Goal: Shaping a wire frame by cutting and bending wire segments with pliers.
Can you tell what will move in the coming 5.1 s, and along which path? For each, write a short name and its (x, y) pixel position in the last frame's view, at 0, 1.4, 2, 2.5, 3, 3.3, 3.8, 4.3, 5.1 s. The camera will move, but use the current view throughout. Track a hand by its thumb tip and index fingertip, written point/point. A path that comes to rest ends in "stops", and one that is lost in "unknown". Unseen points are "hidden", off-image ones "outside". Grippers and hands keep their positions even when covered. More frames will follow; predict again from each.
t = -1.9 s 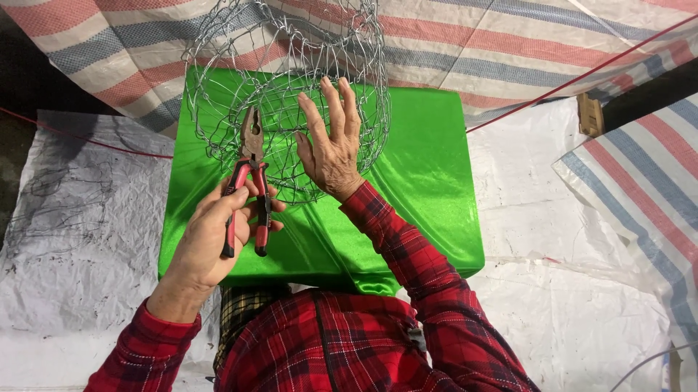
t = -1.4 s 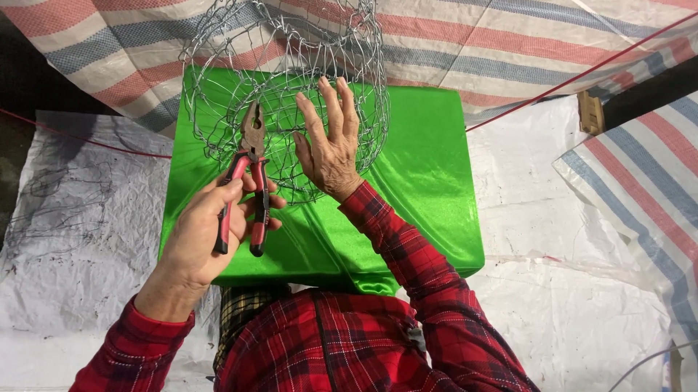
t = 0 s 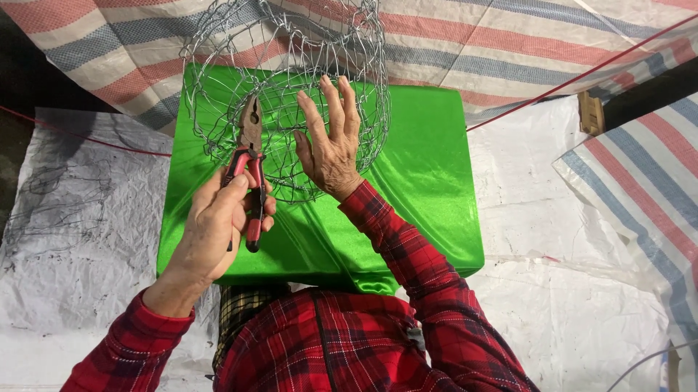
pliers with red and black handles: (249, 155) (208, 185) (214, 175) (214, 173) (218, 174) (207, 186) (211, 178) stops
left hand: (241, 178)/(253, 182) (194, 210)/(214, 209) (203, 200)/(218, 200) (199, 190)/(217, 198) (201, 193)/(222, 201) (191, 208)/(212, 211) (194, 198)/(214, 204) (195, 199)/(215, 205) (192, 193)/(214, 200)

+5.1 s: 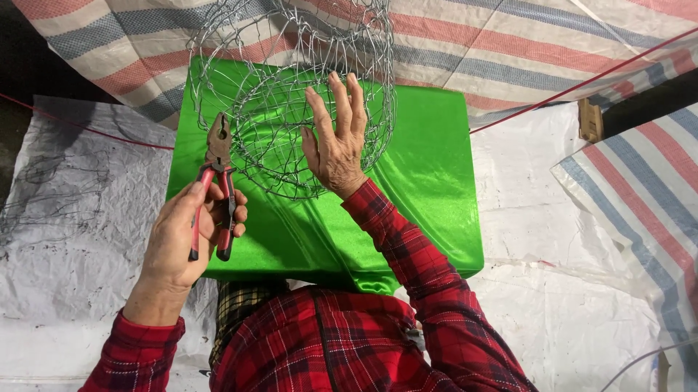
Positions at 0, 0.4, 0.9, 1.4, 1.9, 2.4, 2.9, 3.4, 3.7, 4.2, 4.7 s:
pliers with red and black handles: (217, 169) (220, 168) (218, 176) (210, 181) (216, 182) (221, 176) (219, 179) (213, 180) (219, 180) (259, 180) (288, 179)
left hand: (196, 186)/(218, 194) (202, 187)/(221, 194) (197, 195)/(219, 201) (192, 200)/(210, 208) (200, 200)/(216, 208) (205, 197)/(224, 203) (205, 199)/(219, 206) (212, 211)/(224, 211) (220, 211)/(235, 212) (265, 211)/(282, 212) (278, 210)/(296, 228)
right hand: (305, 123)/(308, 87) (305, 122)/(308, 87) (305, 122)/(307, 88) (307, 125)/(309, 92) (305, 125)/(308, 91) (305, 125)/(308, 92) (306, 125)/(308, 91) (302, 129)/(308, 93) (274, 212)/(262, 175) (278, 230)/(271, 185) (297, 222)/(299, 196)

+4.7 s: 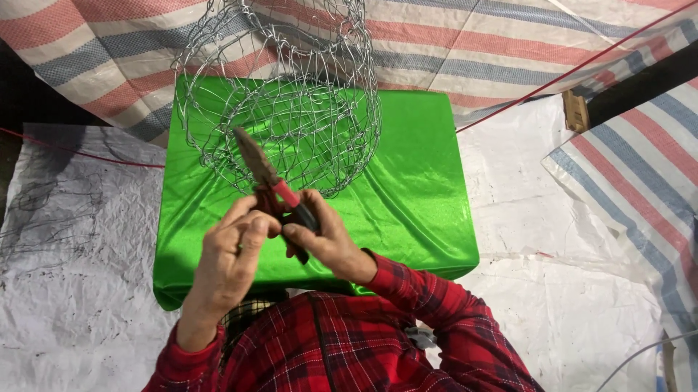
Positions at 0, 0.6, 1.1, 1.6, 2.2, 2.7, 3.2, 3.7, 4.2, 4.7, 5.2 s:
pliers with red and black handles: (275, 187) (311, 190) (316, 167) (308, 160) (312, 160) (307, 158) (305, 159) (320, 179) (350, 156) (363, 153) (392, 151)
left hand: (264, 217)/(284, 234) (238, 157)/(238, 152) (270, 135)/(265, 138) (275, 132)/(272, 142) (276, 128)/(268, 140) (277, 130)/(271, 141) (275, 131)/(269, 141) (272, 128)/(271, 135) (278, 136)/(270, 135) (304, 131)/(300, 129) (308, 131)/(300, 130)
right hand: (287, 229)/(288, 203) (334, 223)/(327, 220) (352, 198)/(336, 199) (355, 183)/(332, 188) (347, 176)/(328, 181) (346, 177)/(329, 186) (329, 184)/(318, 179) (340, 213)/(329, 209) (356, 198)/(353, 195) (369, 194)/(362, 184) (356, 198)/(344, 191)

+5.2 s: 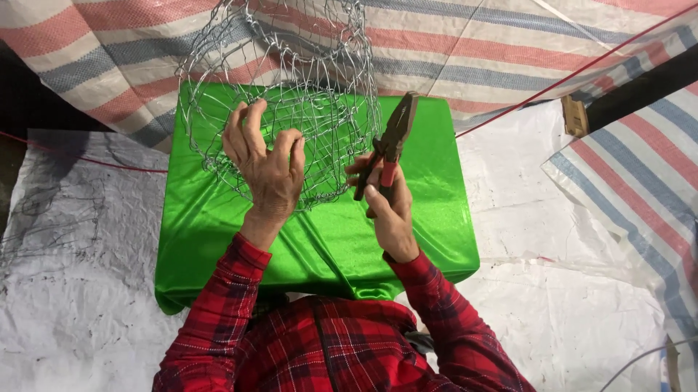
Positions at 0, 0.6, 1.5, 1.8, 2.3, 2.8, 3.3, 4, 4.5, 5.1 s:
pliers with red and black handles: (387, 151) (334, 169) (321, 165) (322, 162) (319, 164) (314, 162) (311, 164) (309, 165) (355, 168) (399, 73)
left hand: (304, 134)/(296, 132) (306, 135)/(297, 135) (284, 135)/(279, 140) (285, 134)/(279, 139) (284, 135)/(279, 140) (282, 134)/(279, 140) (283, 135)/(276, 144) (280, 132)/(278, 122) (273, 143)/(272, 131) (237, 120)/(226, 112)
right hand: (352, 199)/(341, 192) (358, 194)/(339, 193) (353, 178)/(334, 188) (355, 174)/(340, 185) (356, 175)/(338, 187) (351, 174)/(329, 183) (346, 179)/(326, 186) (334, 185)/(323, 190) (368, 200)/(361, 195) (390, 92)/(391, 77)

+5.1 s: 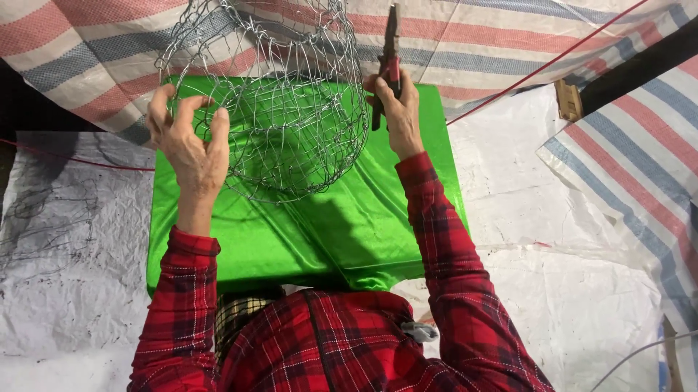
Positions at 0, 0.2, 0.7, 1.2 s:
pliers with red and black handles: (387, 62) (378, 56) (370, 59) (369, 106)
silver wire mesh basket frame: (268, 85) (266, 85) (263, 90) (258, 97)
left hand: (224, 114)/(212, 106) (232, 100)/(221, 108) (220, 81)/(212, 105) (159, 53)/(156, 77)
right hand: (378, 81)/(380, 67) (371, 75)/(371, 64) (361, 86)/(368, 76) (362, 137)/(360, 128)

